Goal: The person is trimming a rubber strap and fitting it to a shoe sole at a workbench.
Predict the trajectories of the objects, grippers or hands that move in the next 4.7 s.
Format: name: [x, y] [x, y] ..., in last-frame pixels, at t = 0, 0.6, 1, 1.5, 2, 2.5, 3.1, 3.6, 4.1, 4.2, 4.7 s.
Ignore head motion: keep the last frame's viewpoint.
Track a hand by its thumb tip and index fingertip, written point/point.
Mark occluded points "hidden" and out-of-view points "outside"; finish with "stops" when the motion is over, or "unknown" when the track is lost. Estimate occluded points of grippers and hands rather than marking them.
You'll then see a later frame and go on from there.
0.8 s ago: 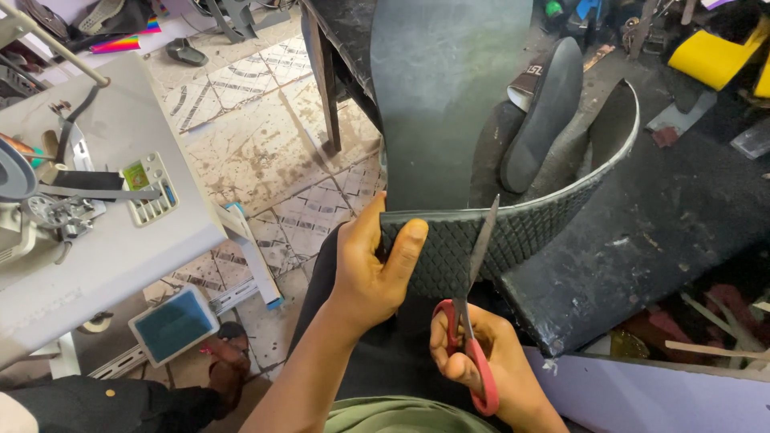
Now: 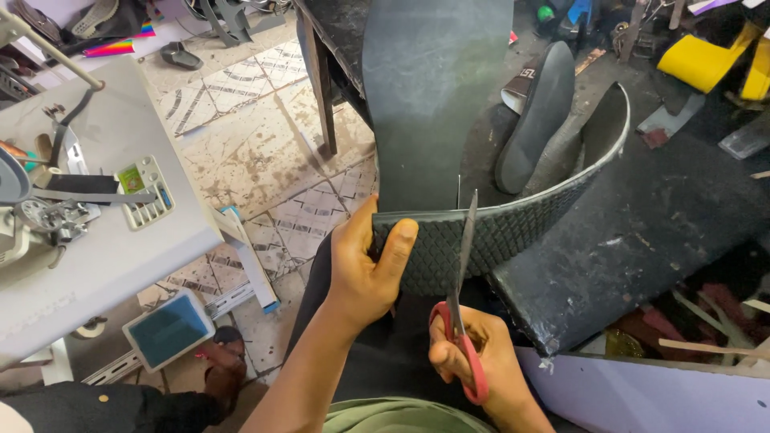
red-handled scissors: [456, 306] [463, 303] [460, 301] [457, 307] [467, 309] [469, 305] [477, 303] [474, 303] stops
large dark shoe sole: [431, 118] [438, 117] [433, 117] [435, 120] [458, 128] [449, 122] [463, 127] [457, 125] [455, 126] [456, 124] [444, 128]
long textured black rubber strip: [551, 216] [559, 216] [556, 214] [556, 221] [570, 223] [565, 217] [574, 224] [570, 220] [571, 223] [573, 221] [563, 225]
left hand: [412, 224]/[415, 208] [418, 228]/[419, 212] [414, 219]/[421, 199] [413, 228]/[418, 207] [426, 236]/[429, 218] [423, 230]/[429, 206] [432, 240]/[430, 221] [427, 234]/[430, 220] [426, 234]/[431, 218] [427, 232]/[433, 217] [419, 234]/[419, 196]
right hand: [432, 349]/[442, 351] [456, 354]/[438, 346] [434, 346]/[448, 354] [430, 353]/[432, 351] [471, 369]/[427, 331] [440, 353]/[452, 363] [477, 352]/[445, 344] [445, 340]/[458, 359] [446, 361]/[450, 359] [443, 355]/[452, 359] [446, 346]/[455, 351]

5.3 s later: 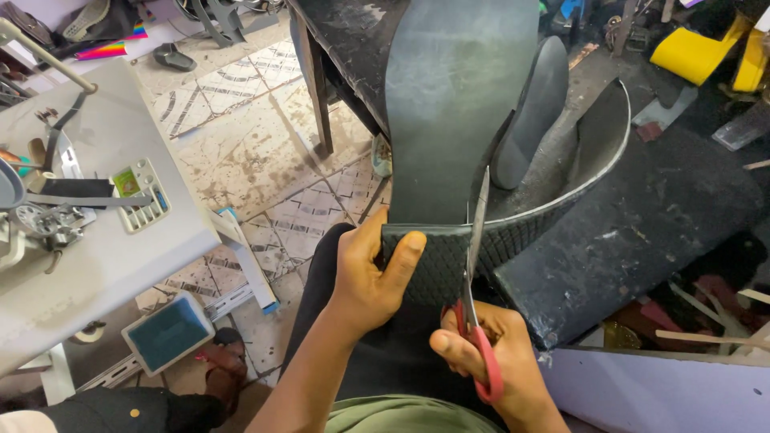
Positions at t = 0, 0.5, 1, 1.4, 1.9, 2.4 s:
red-handled scissors: [469, 296] [473, 292] [474, 288] [556, 225] [677, 160] [633, 139]
large dark shoe sole: [448, 127] [453, 132] [450, 133] [436, 144] [414, 137] [377, 102]
long textured black rubber strip: [561, 218] [564, 218] [594, 228] stops
left hand: [420, 237]/[424, 219] [423, 244]/[419, 229] [420, 239]/[425, 225] [417, 225]/[428, 214] [405, 220]/[413, 198] [384, 192]/[393, 174]
right hand: [435, 339]/[457, 354] [459, 340]/[451, 344] [444, 329]/[454, 340] [513, 268]/[514, 266] [650, 202]/[663, 199] [660, 149]/[657, 143]

